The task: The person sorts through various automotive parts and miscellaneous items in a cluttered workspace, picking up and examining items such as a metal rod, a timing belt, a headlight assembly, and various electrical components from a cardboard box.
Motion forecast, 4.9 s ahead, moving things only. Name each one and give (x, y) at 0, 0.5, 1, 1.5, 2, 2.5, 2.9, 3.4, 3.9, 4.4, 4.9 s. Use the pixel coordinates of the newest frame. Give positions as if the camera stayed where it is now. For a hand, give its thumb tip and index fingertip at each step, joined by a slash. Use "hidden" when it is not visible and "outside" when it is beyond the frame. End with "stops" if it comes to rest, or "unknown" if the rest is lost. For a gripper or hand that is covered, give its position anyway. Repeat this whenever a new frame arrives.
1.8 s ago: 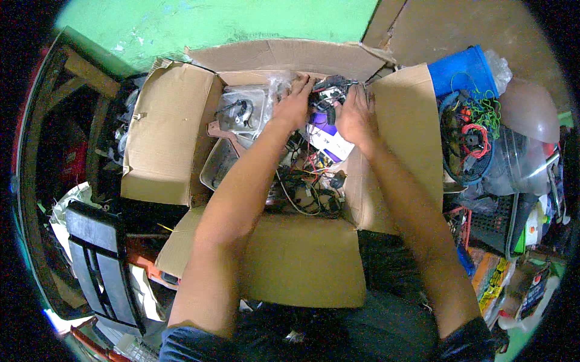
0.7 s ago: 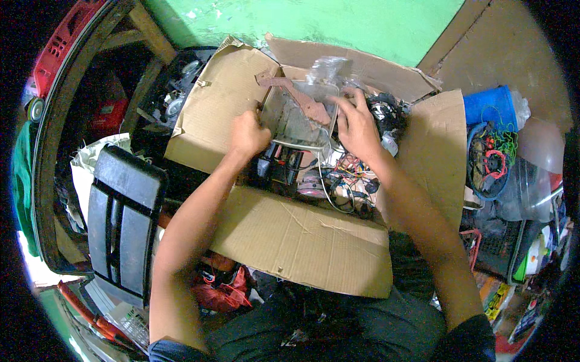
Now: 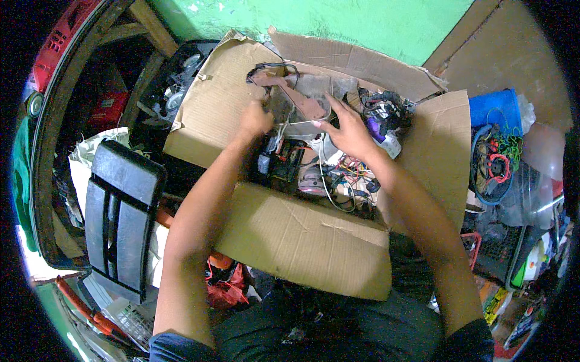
clear square plastic container: (300, 106) (309, 103) stops
black box with yellow label: (289, 160) (289, 160) (289, 160) (296, 165) (304, 167) (342, 150) (332, 139) (357, 112) (371, 105) (335, 126) (338, 131)
small black module with wires: (266, 161) (266, 161) (274, 166) (282, 171) (289, 176) (304, 140) (300, 133) (278, 150) (287, 161) stops
left hand: (266, 113)/(262, 101) (282, 117)/(279, 112) (267, 168)/(274, 161) (271, 162)/(285, 148) (294, 163)/(289, 148) (315, 149)/(319, 125) (318, 122)/(315, 127) (304, 101)/(306, 117) (300, 95)/(295, 94) (326, 130)/(324, 112) (333, 141)/(331, 121)
right hand: (317, 123)/(331, 84) (336, 127)/(331, 98) (306, 160)/(300, 141) (308, 160)/(308, 137) (318, 162)/(318, 143) (365, 143)/(358, 137) (366, 132)/(352, 145) (378, 118)/(367, 118) (390, 114)/(384, 110) (349, 141)/(355, 117) (357, 143)/(363, 120)

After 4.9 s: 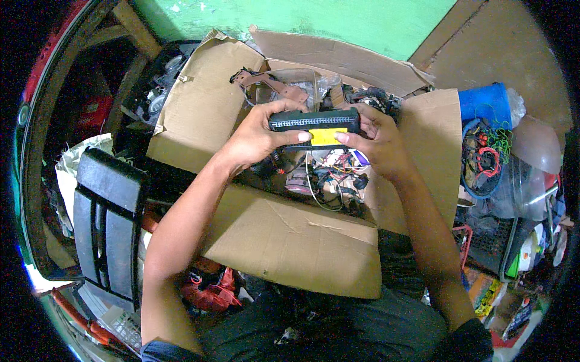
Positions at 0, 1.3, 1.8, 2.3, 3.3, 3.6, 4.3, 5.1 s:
clear square plastic container: (290, 90) (290, 90) (290, 90) (290, 90) (288, 97) (290, 103) (286, 99) (286, 99)
black box with yellow label: (314, 129) (389, 194) (370, 199) stops
round pinkish part with wires: (298, 183) (316, 185) (311, 184) (338, 184) (337, 189) (337, 189) hidden hidden
small black module with wires: (266, 166) (266, 166) (266, 166) (266, 166) (266, 166) (266, 166) (264, 166) (276, 173)
left hand: (311, 139)/(308, 118) (313, 184)/(309, 177) (301, 195)/(303, 163) (329, 185)/(328, 171) (257, 111)/(263, 106) (262, 121)/(274, 103) (255, 176)/(247, 163) (261, 175)/(262, 160)
right hand: (336, 139)/(341, 115) (360, 177)/(364, 165) (322, 198)/(312, 172) (348, 190)/(351, 176) (301, 125)/(303, 122) (304, 131)/(302, 118) (276, 178)/(267, 148) (281, 187)/(281, 173)

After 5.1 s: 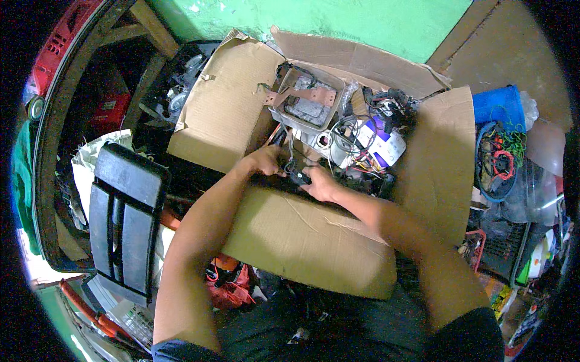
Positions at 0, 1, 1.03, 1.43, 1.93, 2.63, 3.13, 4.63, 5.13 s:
clear headlight lens cover: hidden (104, 352) (104, 352) (104, 352) (104, 352) (111, 357) outside (371, 155) (342, 153)
left hand: (280, 173)/(282, 159) (259, 124)/(247, 111) (247, 126)/(235, 113) outside/(111, 358) outside outside outside (238, 204)/(223, 146) (256, 118)/(255, 105)
right hand: (300, 186)/(301, 173) (315, 104)/(310, 86) (311, 104)/(303, 87) (117, 311)/(93, 300) unknown

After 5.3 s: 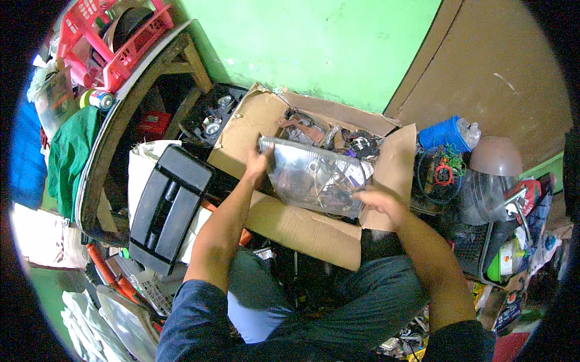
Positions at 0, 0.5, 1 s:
left hand: (273, 145)/(263, 134) (287, 160)/(273, 150) (291, 157)/(269, 159)
right hand: (351, 197)/(351, 192) (335, 192)/(355, 187) (339, 190)/(357, 191)

